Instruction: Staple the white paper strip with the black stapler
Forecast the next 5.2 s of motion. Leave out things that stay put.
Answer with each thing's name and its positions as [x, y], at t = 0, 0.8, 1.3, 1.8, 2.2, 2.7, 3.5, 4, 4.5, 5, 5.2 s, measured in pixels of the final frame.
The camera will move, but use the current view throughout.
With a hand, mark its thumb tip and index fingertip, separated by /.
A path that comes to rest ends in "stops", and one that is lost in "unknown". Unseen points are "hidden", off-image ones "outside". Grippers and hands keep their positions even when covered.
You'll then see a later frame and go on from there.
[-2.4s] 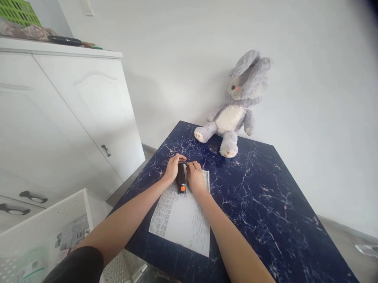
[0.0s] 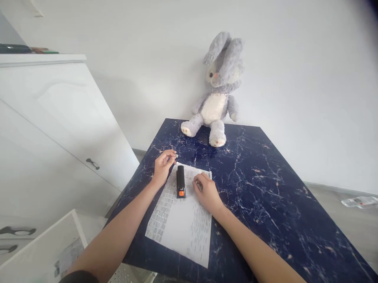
black stapler with orange button: [181, 182] [181, 182] [181, 182] [181, 182] [175, 181] [191, 189] [209, 180] [205, 182] [217, 178] [215, 179] [213, 179]
white printed paper: [182, 211] [182, 211] [182, 211] [182, 211] [182, 211] [182, 211] [182, 211] [182, 211] [182, 211] [199, 215] [198, 214]
silver staple strip: hidden [190, 164] [200, 167] [176, 160] [168, 160] hidden hidden hidden hidden hidden hidden
left hand: [175, 157]/[175, 158] [179, 160]/[176, 156] [176, 156]/[179, 159] [176, 158]/[177, 158] [168, 160]/[173, 159] [177, 164]/[185, 163] [183, 169]/[188, 172] [180, 168]/[187, 172] [180, 166]/[185, 169] [189, 177]/[189, 172] [189, 179]/[189, 172]
right hand: [196, 183]/[195, 186] [190, 164]/[188, 162] [199, 168]/[197, 167] [181, 162]/[177, 162] [173, 190]/[183, 180] [201, 200]/[202, 197] [211, 183]/[220, 191] [208, 185]/[217, 192] [218, 181]/[224, 187] stops

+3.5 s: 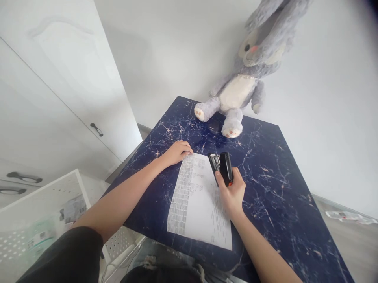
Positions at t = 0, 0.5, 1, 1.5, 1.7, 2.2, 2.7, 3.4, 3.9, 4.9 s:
black stapler with orange button: [222, 168] [217, 170] [231, 167] [228, 168] [226, 168] [225, 167] [215, 171] [212, 170] [213, 171] [207, 171]
white printed paper: [200, 198] [200, 198] [200, 198] [200, 199] [199, 198] [189, 194] stops
left hand: [190, 152]/[194, 156] [187, 150]/[193, 155] [187, 149]/[192, 153] [195, 161]/[196, 156] [194, 162]/[195, 156] [186, 160]/[188, 152] [176, 143]/[180, 144] [194, 148]/[196, 149] [196, 151]/[203, 150] [174, 140]/[179, 139]
right hand: [219, 171]/[227, 181] [215, 172]/[223, 181] [227, 170]/[231, 178] [224, 170]/[227, 177] [223, 170]/[228, 178] [222, 171]/[230, 180] [216, 174]/[216, 176] [213, 175]/[219, 179] [213, 175]/[219, 180] [208, 178]/[214, 181]

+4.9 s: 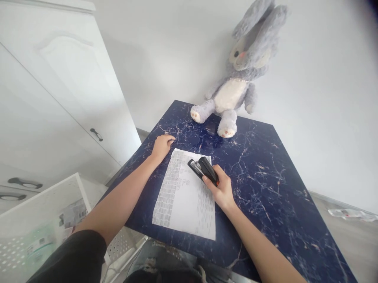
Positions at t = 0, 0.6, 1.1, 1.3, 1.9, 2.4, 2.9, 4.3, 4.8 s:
left hand: [172, 142]/[177, 141] [173, 142]/[176, 141] [188, 147]/[195, 153] [188, 148]/[196, 155] [186, 147]/[196, 157] [186, 147]/[196, 157] [185, 146]/[195, 155] [155, 132]/[162, 144] [164, 133]/[168, 148]
right hand: [205, 176]/[210, 180] [201, 179]/[205, 182] [202, 176]/[202, 177] [201, 176]/[201, 177] [210, 177]/[201, 173] [202, 179]/[202, 175] [203, 181]/[208, 182] [205, 175]/[206, 166] [204, 175]/[206, 167]

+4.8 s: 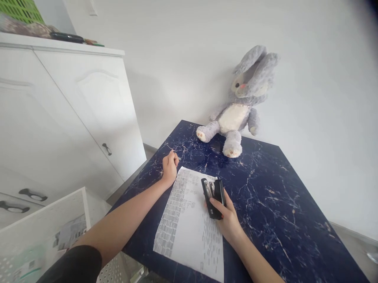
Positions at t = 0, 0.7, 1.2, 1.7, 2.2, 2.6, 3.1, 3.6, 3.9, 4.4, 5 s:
black stapler with orange button: [214, 197] [216, 196] [216, 195] [220, 195] [219, 197] [228, 193] [239, 190] [234, 191] [233, 193] [234, 192] [237, 193]
left hand: [172, 152]/[175, 166] [193, 164]/[183, 174] [195, 165]/[183, 175] [195, 163]/[184, 174] [190, 161]/[182, 173] [192, 162]/[184, 173] [195, 165]/[188, 176] [206, 183]/[204, 179] [206, 194]/[209, 181] [206, 193]/[211, 184] [205, 193]/[209, 184]
right hand: [212, 198]/[213, 188] [213, 197]/[215, 190] [214, 197]/[215, 189] [218, 198]/[219, 187] [218, 197]/[221, 186] [224, 194]/[226, 190] [234, 189]/[236, 187] [230, 192]/[230, 187] [229, 196]/[229, 190] [233, 193]/[230, 188] [234, 197]/[235, 198]

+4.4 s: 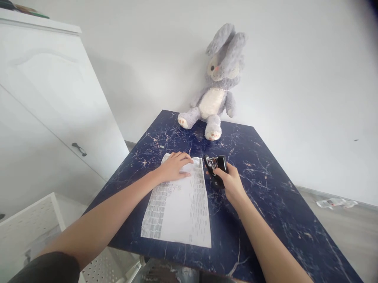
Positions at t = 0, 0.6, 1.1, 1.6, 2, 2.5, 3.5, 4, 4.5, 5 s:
black stapler with orange button: [215, 168] [219, 169] [217, 171] [217, 169] [195, 181] [193, 174] [216, 174] [219, 168] [191, 177] [200, 178]
left hand: [191, 175]/[195, 166] [190, 175]/[193, 166] [189, 174]/[193, 166] [190, 175]/[193, 169] [178, 154]/[186, 158] [172, 154]/[181, 156] [201, 189]/[206, 172] [200, 187]/[206, 175] [182, 165]/[192, 164] [185, 154]/[190, 158]
right hand: [214, 169]/[212, 166] [216, 173]/[217, 175] [217, 177]/[218, 180] [214, 173]/[218, 176] [191, 179]/[200, 187] [190, 178]/[196, 180] [217, 179]/[221, 180] [217, 172]/[222, 175] [192, 180]/[193, 179] [212, 186]/[201, 176]

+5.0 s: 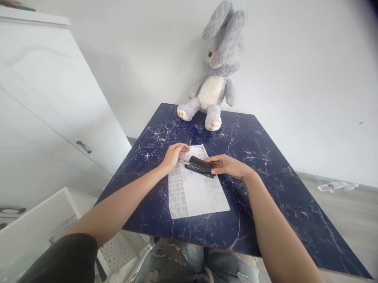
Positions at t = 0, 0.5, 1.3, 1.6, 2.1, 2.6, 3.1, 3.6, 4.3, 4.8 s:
black stapler with orange button: [200, 167] [198, 154] [201, 167] [201, 169] [199, 167] [199, 167] [201, 160] [201, 161] [202, 162] [203, 166]
silver staple strip: [162, 140] hidden hidden hidden hidden hidden [181, 154] [182, 155] [178, 154] hidden
short staple strip: hidden hidden hidden [199, 155] [243, 153] [238, 148] stops
left hand: [184, 144]/[189, 149] [185, 142]/[188, 145] [194, 157]/[198, 154] [196, 160]/[196, 157] [163, 142]/[166, 142] [182, 145]/[187, 147] [189, 159]/[192, 156] [189, 159]/[192, 157] [185, 159]/[189, 156] [195, 164]/[197, 159]
right hand: [211, 173]/[201, 165] [207, 159]/[193, 150] [200, 164]/[199, 146] [202, 156]/[200, 155] [243, 153]/[240, 150] [198, 161]/[197, 152] [200, 163]/[200, 159] [200, 163]/[200, 160] [201, 162]/[201, 159] [201, 167]/[199, 162]

